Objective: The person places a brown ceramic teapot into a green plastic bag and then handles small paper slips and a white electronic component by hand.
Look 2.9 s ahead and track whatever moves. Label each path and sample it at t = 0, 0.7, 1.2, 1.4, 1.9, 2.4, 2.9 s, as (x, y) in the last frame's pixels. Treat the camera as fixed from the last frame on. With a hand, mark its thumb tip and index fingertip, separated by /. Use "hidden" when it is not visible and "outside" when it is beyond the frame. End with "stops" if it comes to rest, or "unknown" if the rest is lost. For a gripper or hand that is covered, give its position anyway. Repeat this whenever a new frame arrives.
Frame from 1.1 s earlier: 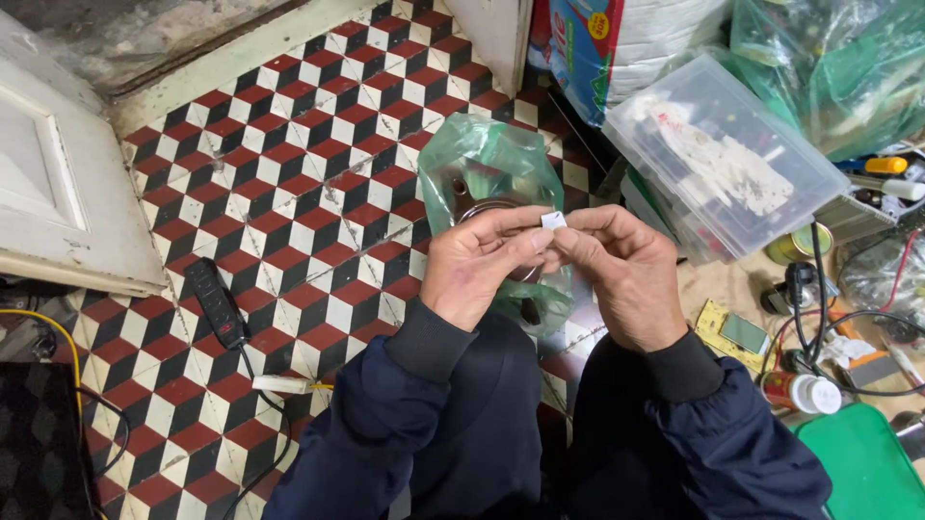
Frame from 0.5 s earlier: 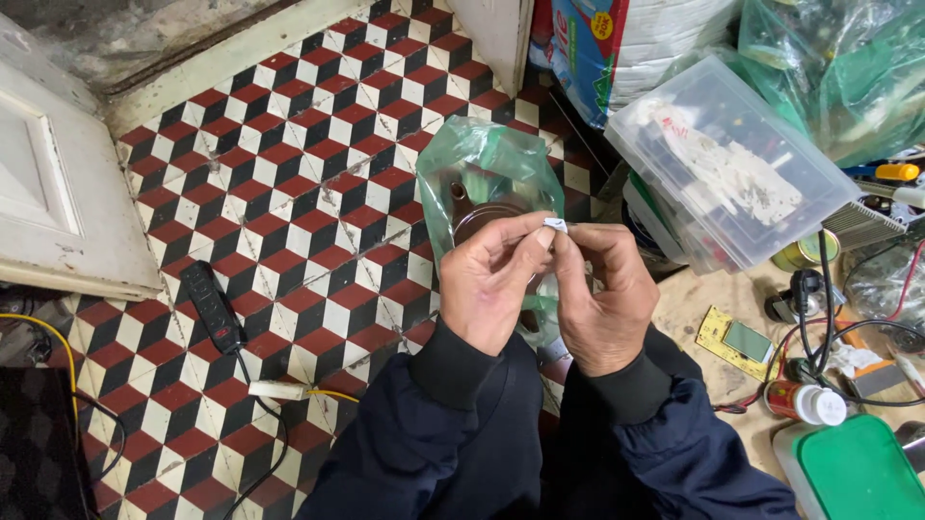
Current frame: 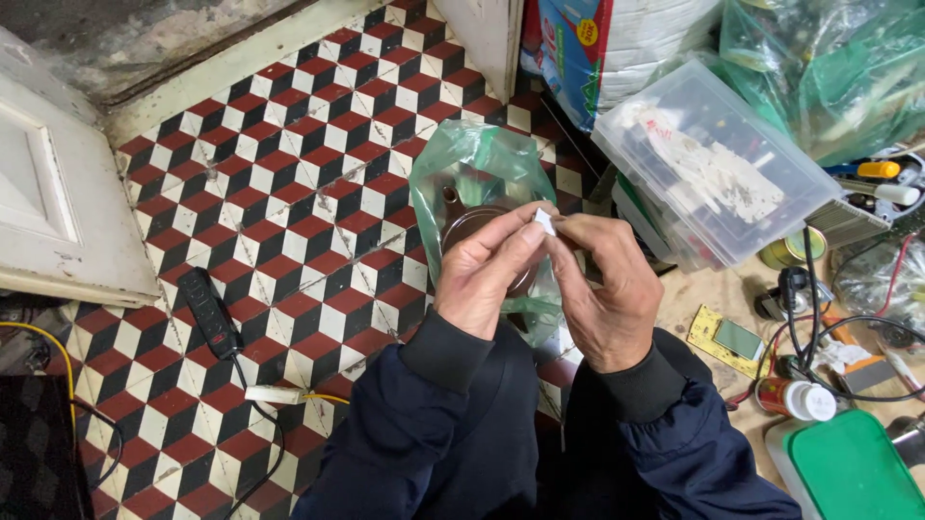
small white electronic component: (543, 221) (558, 226) (559, 232) (573, 227) (809, 351) (813, 475) (765, 416)
left hand: (535, 228)/(541, 201) (552, 231)/(563, 210) (538, 243)/(553, 223) (553, 235)/(568, 222) (777, 350)/(777, 334) (819, 481)/(808, 451) (770, 424)/(754, 398)
right hand: (547, 232)/(558, 219) (553, 243)/(570, 237) (549, 250)/(560, 251) (579, 238)/(586, 245) (831, 379)/(835, 379) outside outside

